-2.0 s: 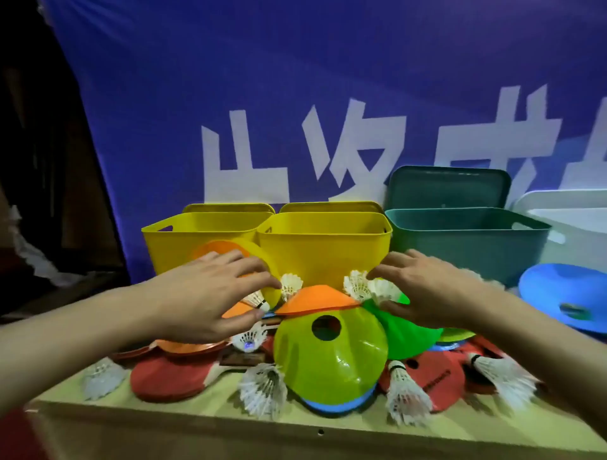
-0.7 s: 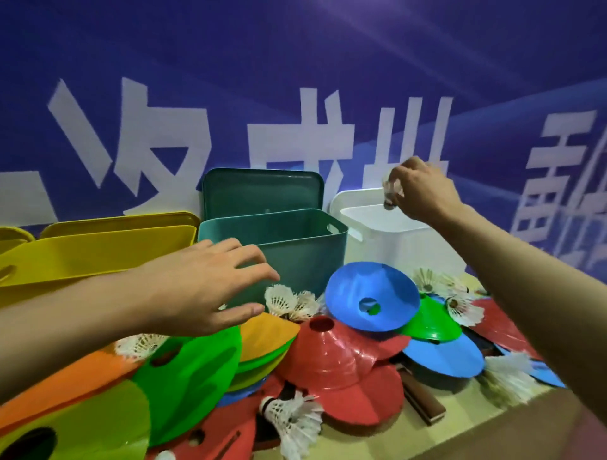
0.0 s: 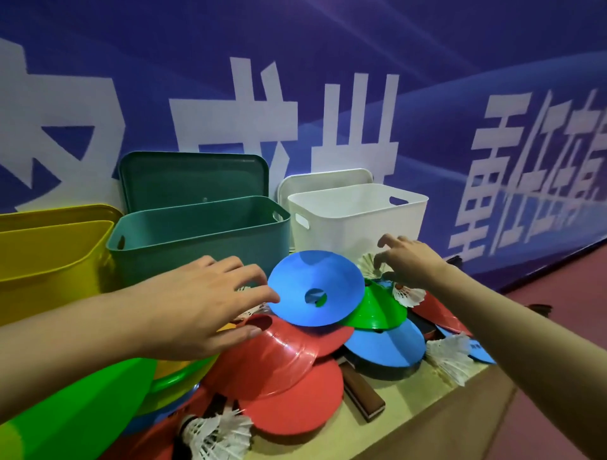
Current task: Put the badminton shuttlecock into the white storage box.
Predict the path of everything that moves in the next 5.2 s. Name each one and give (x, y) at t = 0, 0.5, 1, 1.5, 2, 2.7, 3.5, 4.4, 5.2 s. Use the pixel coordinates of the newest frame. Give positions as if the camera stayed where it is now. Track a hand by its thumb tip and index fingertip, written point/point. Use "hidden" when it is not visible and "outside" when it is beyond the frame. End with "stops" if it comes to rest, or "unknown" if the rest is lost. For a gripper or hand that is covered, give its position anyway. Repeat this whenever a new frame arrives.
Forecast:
white shuttlecock: (370, 267) (369, 262) (365, 171) hidden hidden hidden hidden hidden hidden
white shuttlecock: (396, 270) (396, 270) (396, 270) (396, 270) (396, 266) (371, 149) hidden hidden hidden
black shuttlecock: (453, 261) (453, 261) (453, 261) (453, 261) (453, 261) (453, 261) (453, 261) (443, 262) (440, 162)
left hand: (268, 329)/(285, 298) (264, 335)/(283, 307) (250, 336)/(273, 307) (248, 364)/(262, 336) (260, 355)/(273, 327) (277, 341)/(290, 315) (300, 350)/(309, 326) (284, 356)/(293, 333) (265, 356)/(275, 329)
right hand: (381, 278)/(374, 267) (379, 260)/(385, 264) (376, 180)/(379, 178) (395, 245)/(388, 234) (404, 271)/(401, 267) (374, 167)/(379, 153) (456, 265)/(448, 251) (434, 267)/(428, 269) (419, 199)/(411, 187)

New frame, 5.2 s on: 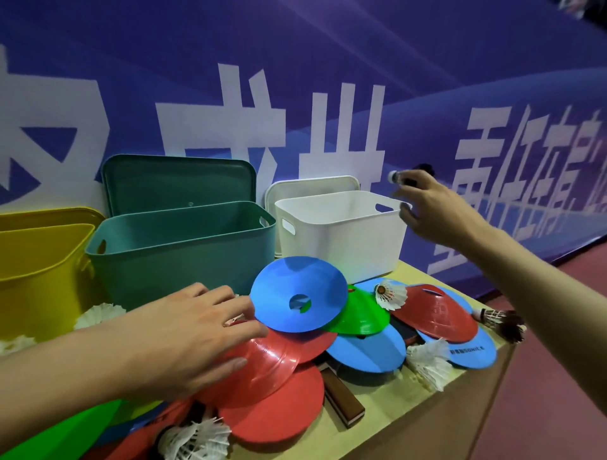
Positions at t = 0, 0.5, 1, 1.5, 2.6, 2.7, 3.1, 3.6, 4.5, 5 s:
black shuttlecock: (501, 322) (501, 322) (501, 322) (506, 331) (367, 178) (356, 203) hidden hidden hidden hidden
white shuttlecock: (390, 295) (390, 295) (390, 295) (390, 295) (390, 295) (390, 295) (390, 295) (385, 297) (357, 168) hidden
left hand: (244, 363)/(256, 336) (225, 367)/(245, 334) (276, 377)/(290, 346) (248, 398)/(266, 360) (211, 352)/(234, 320) (204, 348)/(224, 317) (211, 349)/(233, 320) (201, 362)/(225, 330) (199, 366)/(223, 332) (195, 373)/(220, 337)
right hand: (400, 208)/(393, 196) (401, 243)/(386, 235) (494, 321)/(493, 290) (494, 341)/(486, 313) (363, 192)/(366, 171) (353, 207)/(362, 181) (375, 290)/(375, 256) (378, 302)/(373, 292) (344, 183)/(351, 156) (374, 291)/(370, 239)

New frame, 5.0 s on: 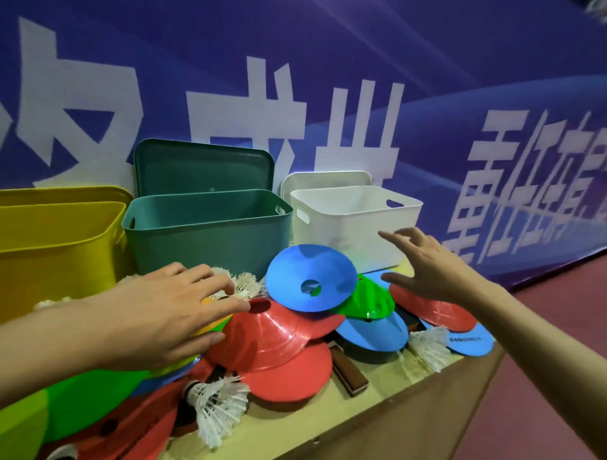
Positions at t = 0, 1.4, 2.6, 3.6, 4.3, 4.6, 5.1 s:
white shuttlecock: (430, 347) (406, 268) hidden hidden hidden hidden hidden
white shuttlecock: (215, 280) (215, 280) (215, 280) (210, 285) (244, 246) (312, 181) hidden
left hand: (225, 335)/(244, 307) (214, 369)/(236, 334) (83, 386)/(124, 336) (24, 399)/(75, 347) (73, 384)/(119, 333) (131, 351)/(160, 317) (119, 358)/(148, 327)
right hand: (383, 278)/(382, 230) (396, 284)/(390, 251) (238, 284)/(223, 270) (215, 298)/(216, 295) (254, 263)/(254, 263) (320, 194)/(323, 194) (276, 270)/(277, 248)

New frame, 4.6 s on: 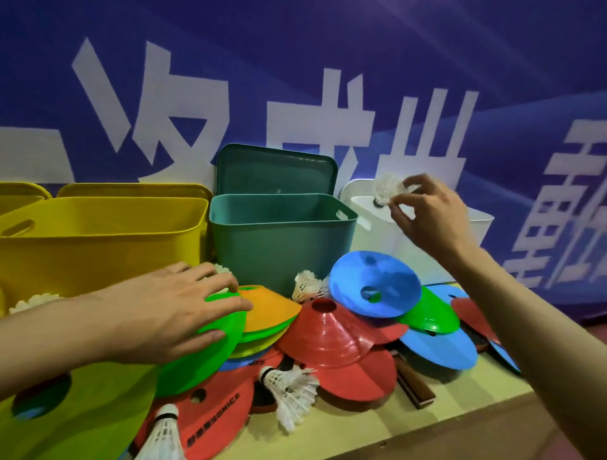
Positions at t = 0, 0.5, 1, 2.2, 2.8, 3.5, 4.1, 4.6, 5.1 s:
white shuttlecock: (323, 286) (323, 286) (323, 286) (320, 283) (324, 267) (410, 196) hidden hidden hidden
white shuttlecock: (305, 286) (305, 286) (305, 286) (305, 286) (305, 286) (305, 286) (305, 286) (302, 291) (308, 271)
left hand: (229, 331)/(248, 305) (219, 336)/(237, 312) (194, 349)/(219, 317) (198, 359)/(231, 320) (191, 350)/(215, 319) (253, 328)/(273, 302) (245, 341)/(269, 309) (216, 347)/(239, 313) (220, 344)/(251, 309)
right hand: (394, 203)/(396, 203) (341, 274)/(342, 253) (332, 290)/(312, 266) (326, 293)/(317, 284) (338, 270)/(329, 262) (424, 199)/(415, 195) (332, 296)/(307, 278) (313, 297)/(288, 285) (326, 282)/(302, 264)

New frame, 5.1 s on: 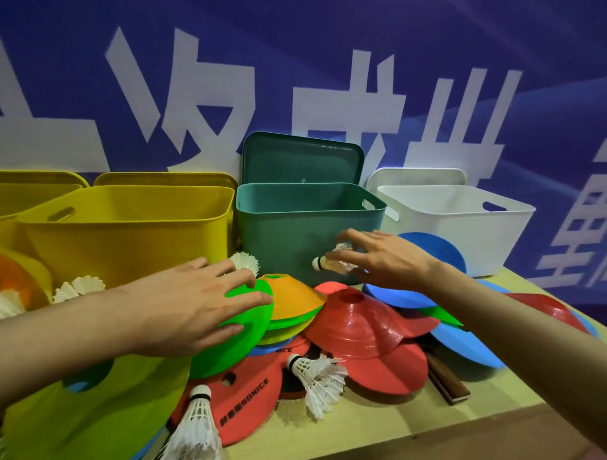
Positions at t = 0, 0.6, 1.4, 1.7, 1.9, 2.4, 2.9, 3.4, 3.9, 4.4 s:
white shuttlecock: (335, 261) (445, 178) hidden hidden hidden hidden hidden hidden hidden hidden
white shuttlecock: (318, 381) (318, 381) (318, 381) (318, 383) (338, 340) (441, 164) hidden hidden hidden hidden
white shuttlecock: (243, 264) (243, 264) (243, 264) (243, 264) (243, 264) (243, 264) (243, 264) (243, 264) (236, 267) (283, 240)
left hand: (252, 330)/(282, 296) (271, 324)/(290, 299) (261, 361)/(292, 316) (248, 368)/(282, 320) (246, 349)/(279, 306) (276, 307)/(299, 283) (225, 314)/(249, 281) (117, 342)/(159, 294) (102, 344)/(144, 298) (158, 328)/(198, 286)
right hand: (353, 272)/(329, 253) (445, 187)/(450, 153) (308, 432)/(291, 363) (316, 413)/(295, 366) (328, 364)/(319, 320) (418, 179)/(439, 144) (312, 245)/(312, 227) (216, 274)/(232, 245) (220, 277)/(229, 258) (272, 253)/(272, 229)

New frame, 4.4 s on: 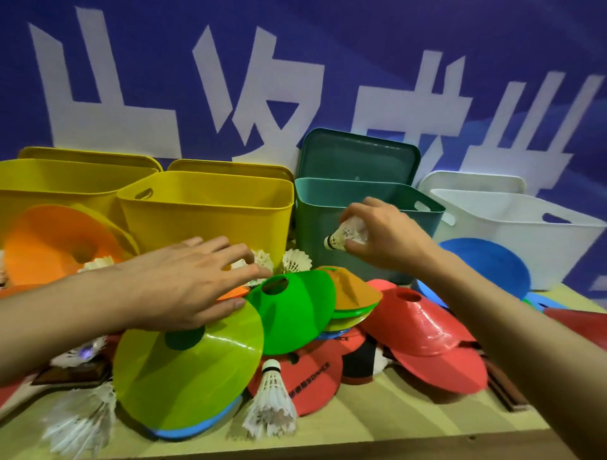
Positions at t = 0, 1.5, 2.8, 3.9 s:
white shuttlecock: (296, 262) (287, 256) (385, 246) hidden
left hand: (252, 302)/(281, 268) (226, 294)/(256, 257) (277, 302)/(304, 269) (274, 331)/(304, 291)
right hand: (340, 245)/(340, 222) (276, 268)/(287, 247) (372, 255)/(372, 228) (320, 377)/(305, 322)

